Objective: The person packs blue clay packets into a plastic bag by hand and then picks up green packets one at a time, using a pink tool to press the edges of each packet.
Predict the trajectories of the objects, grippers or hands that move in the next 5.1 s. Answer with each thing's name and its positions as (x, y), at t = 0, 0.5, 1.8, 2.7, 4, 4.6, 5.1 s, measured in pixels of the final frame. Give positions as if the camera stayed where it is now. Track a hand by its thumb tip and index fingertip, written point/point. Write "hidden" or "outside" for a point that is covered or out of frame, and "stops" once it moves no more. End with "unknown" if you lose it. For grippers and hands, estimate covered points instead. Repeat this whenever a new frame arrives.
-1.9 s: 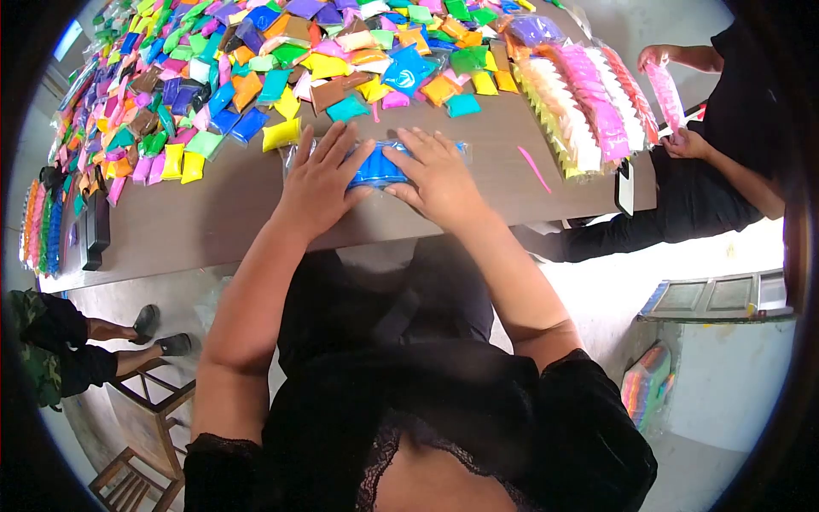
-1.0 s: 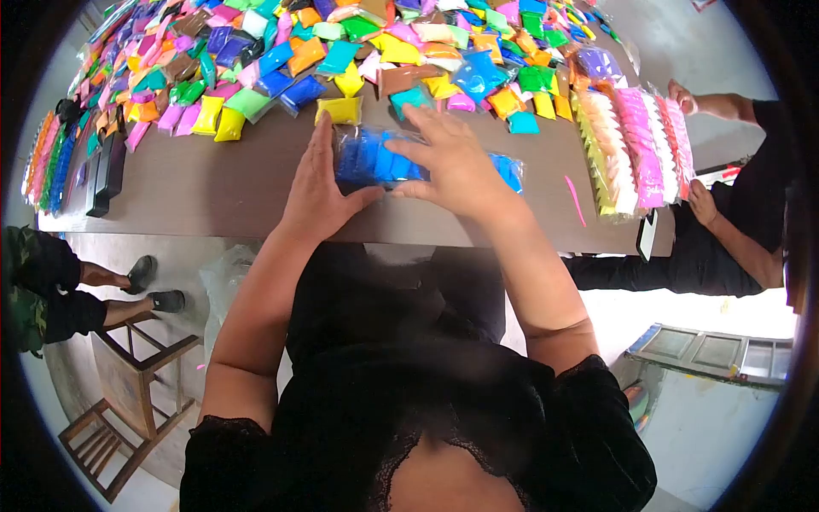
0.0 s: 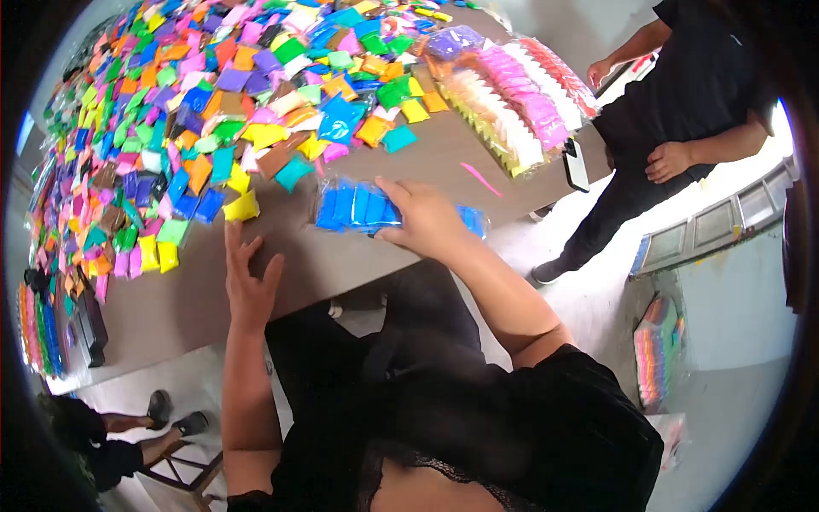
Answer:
clear bag of blue clay packets: (394, 211) (470, 103) (511, 96) stops
pink plastic tool: (481, 179) (481, 179) (481, 179) (466, 168) (397, 190) stops
teal clay packet: (294, 173) (294, 173) (294, 173) (294, 173) (293, 171) (327, 185) (327, 185)
brown clay packet: (274, 160) (274, 160) (274, 160) (274, 160) (275, 160) (284, 191) (287, 187)
left hand: (279, 259)/(232, 222) (279, 257)/(240, 222) (516, 95)/(493, 85) (423, 200)/(424, 168) (284, 185)/(261, 144) (286, 220)/(269, 189) (319, 171)/(304, 130)
right hand: (383, 237)/(380, 179) (468, 126)/(490, 84) (505, 70)/(504, 72) (469, 191)/(469, 179) (394, 194)/(391, 186) stops

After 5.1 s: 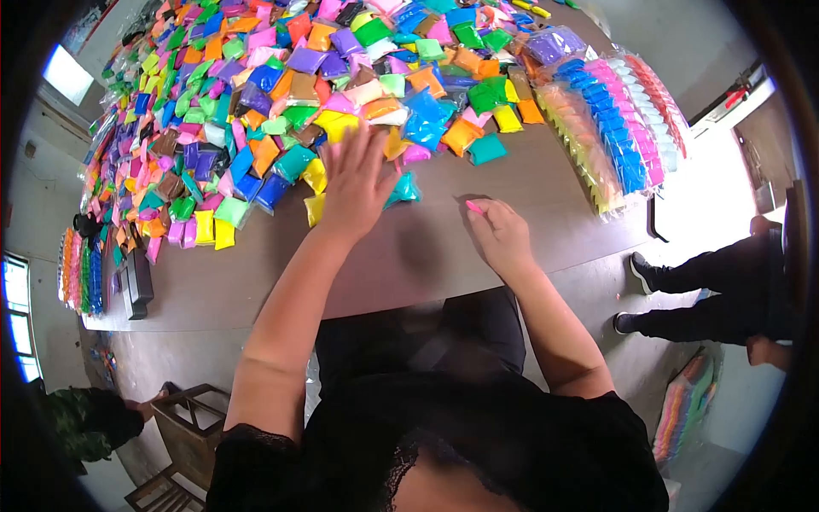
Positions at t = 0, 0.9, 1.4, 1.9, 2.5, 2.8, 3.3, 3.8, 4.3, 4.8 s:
blue clay packet: hidden (409, 240) (420, 254) (316, 207) (349, 232) (349, 232) (349, 232) (349, 232) (372, 153) (371, 157)
brown clay packet: (358, 184) (365, 178) (365, 178) (365, 178) (365, 178) (365, 178) (377, 131) hidden hidden hidden
yellow clay packet: (315, 209) (315, 209) (315, 209) (315, 209) (315, 215) (312, 227) (362, 144) stops
dark blue clay packet: (273, 191) (273, 191) (273, 191) (281, 192) (290, 194) (282, 222) (302, 188) (324, 152) hidden hidden
left hand: (394, 176)/(382, 131) (419, 256)/(398, 202) (417, 275)/(417, 238) (296, 193)/(274, 165) (299, 211)/(280, 189) (293, 238)/(277, 212) (379, 152)/(339, 107) (363, 194)/(332, 140) (370, 183)/(339, 137) (367, 184)/(337, 137)
right hand: (473, 214)/(472, 206) (474, 217)/(471, 208) (472, 216)/(472, 209) (474, 217)/(473, 209) (472, 219)/(472, 213) (472, 223)/(470, 216) (471, 217)/(468, 212) (465, 222)/(472, 198) (386, 168)/(401, 117) (469, 32)/(484, 31)

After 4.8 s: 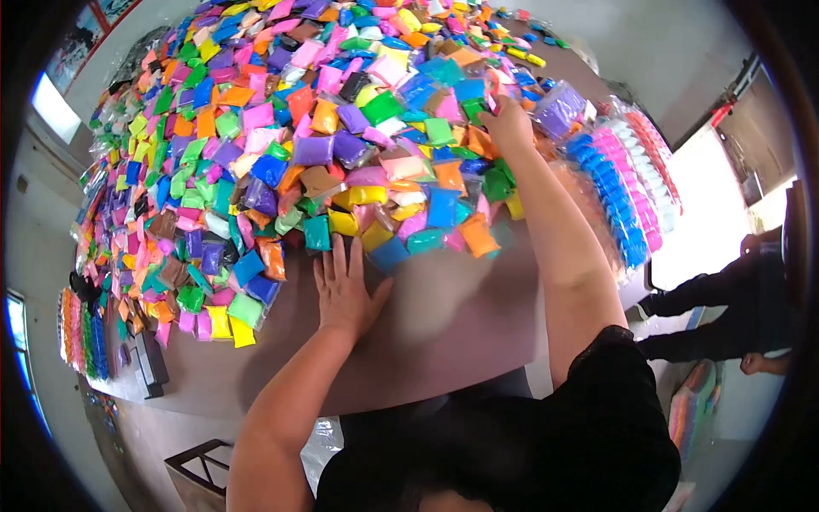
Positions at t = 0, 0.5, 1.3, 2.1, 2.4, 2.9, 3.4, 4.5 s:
pink plastic tool: hidden hidden (416, 229) hidden hidden hidden hidden (353, 325)
green clay packet: hidden hidden (404, 317) (404, 317) (404, 317) (404, 317) (414, 313) (333, 340)
green clay packet: hidden hidden hidden (222, 153) (290, 74) (300, 73) (315, 71) (328, 315)
green clay packet: hidden hidden hidden hidden hidden hidden (302, 101) (382, 291)
left hand: (386, 283)/(353, 238) (382, 283)/(355, 238) (338, 272)/(329, 251) (357, 279)/(358, 268) (355, 276)/(358, 265) (356, 276)/(357, 265) (411, 343)/(420, 321) (311, 319)/(310, 299)
right hand: (479, 110)/(493, 106) (472, 120)/(490, 112) (387, 241)/(398, 222) (235, 146)/(225, 140) (302, 83)/(304, 79) (288, 101)/(285, 93) (322, 89)/(348, 103) (351, 324)/(344, 305)

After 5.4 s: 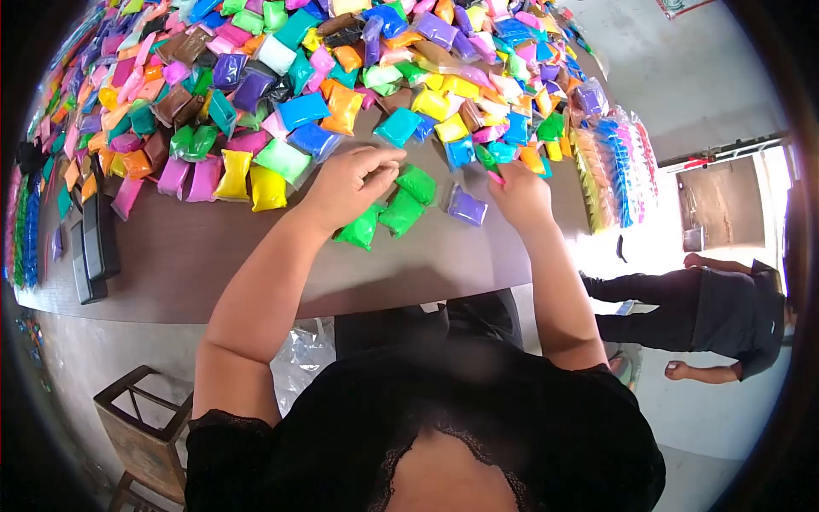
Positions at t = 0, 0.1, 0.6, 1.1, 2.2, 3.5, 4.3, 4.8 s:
pink plastic tool: (495, 178) (498, 182) (502, 172) hidden (483, 208) outside (541, 221) (569, 236)
green clay packet: (485, 156) (480, 154) (416, 161) stops
green clay packet: (182, 142) (182, 142) (182, 142) (175, 135) (455, 226) (446, 196) (446, 196) (453, 193)
left hand: (395, 176)/(401, 155) (390, 172)/(398, 153) (391, 169)/(395, 151) (389, 156)/(395, 144) (386, 167)/(391, 155) (396, 164)/(400, 152) (383, 158)/(389, 146) (459, 223)/(471, 202)
right hand: (489, 182)/(500, 179) (481, 180)/(490, 170) (488, 173)/(486, 153) (207, 152)/(175, 145) (463, 215)/(476, 190) (276, 1)/outside (525, 218)/(523, 213) (570, 246)/(573, 235)

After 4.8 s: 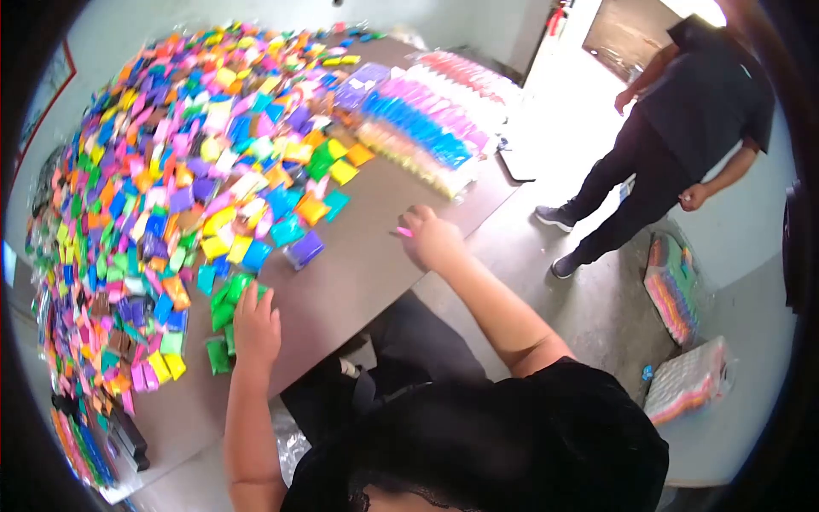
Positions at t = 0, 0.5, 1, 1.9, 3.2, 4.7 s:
pink plastic tool: (404, 232) (419, 224) (329, 267) (301, 301) (300, 300) (351, 260)
green clay packet: (260, 294) (302, 310) (298, 313) (296, 316) (297, 311) (298, 294)
left hand: (274, 312)/(270, 292) (313, 325)/(291, 296) (314, 341)/(305, 323) (304, 335)/(302, 318) (303, 328)/(299, 314) (315, 305)/(304, 282)
right hand: (412, 239)/(411, 226) (405, 232)/(401, 221) (332, 279)/(327, 267) (308, 302)/(310, 300) (310, 300)/(307, 297) (357, 268)/(364, 268)

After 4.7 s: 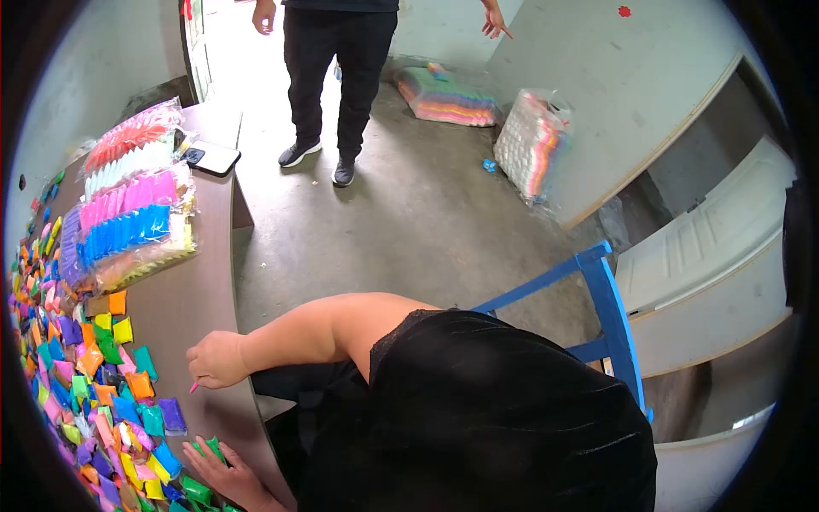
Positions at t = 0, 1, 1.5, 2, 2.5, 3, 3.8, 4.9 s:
pink plastic tool: (195, 385) (195, 390) (195, 391) (195, 391) (194, 390) (185, 383) (206, 463) (215, 452)
green clay packet: (210, 449) (223, 454) (222, 454) (225, 456) (226, 454) (219, 460) (219, 467) (222, 466)
left hand: (223, 443)/(199, 439) (239, 446)/(205, 444) (238, 446)/(207, 446) (244, 452)/(217, 449) (246, 453)/(220, 449) (250, 460)/(229, 456) (252, 464)/(232, 464) (237, 466)/(224, 465)
right hand: (204, 386)/(207, 378) (205, 388)/(208, 381) (204, 388)/(208, 381) (206, 387)/(209, 381) (206, 387)/(209, 379) (197, 385)/(194, 382) (205, 454)/(204, 451) (216, 448)/(210, 447)

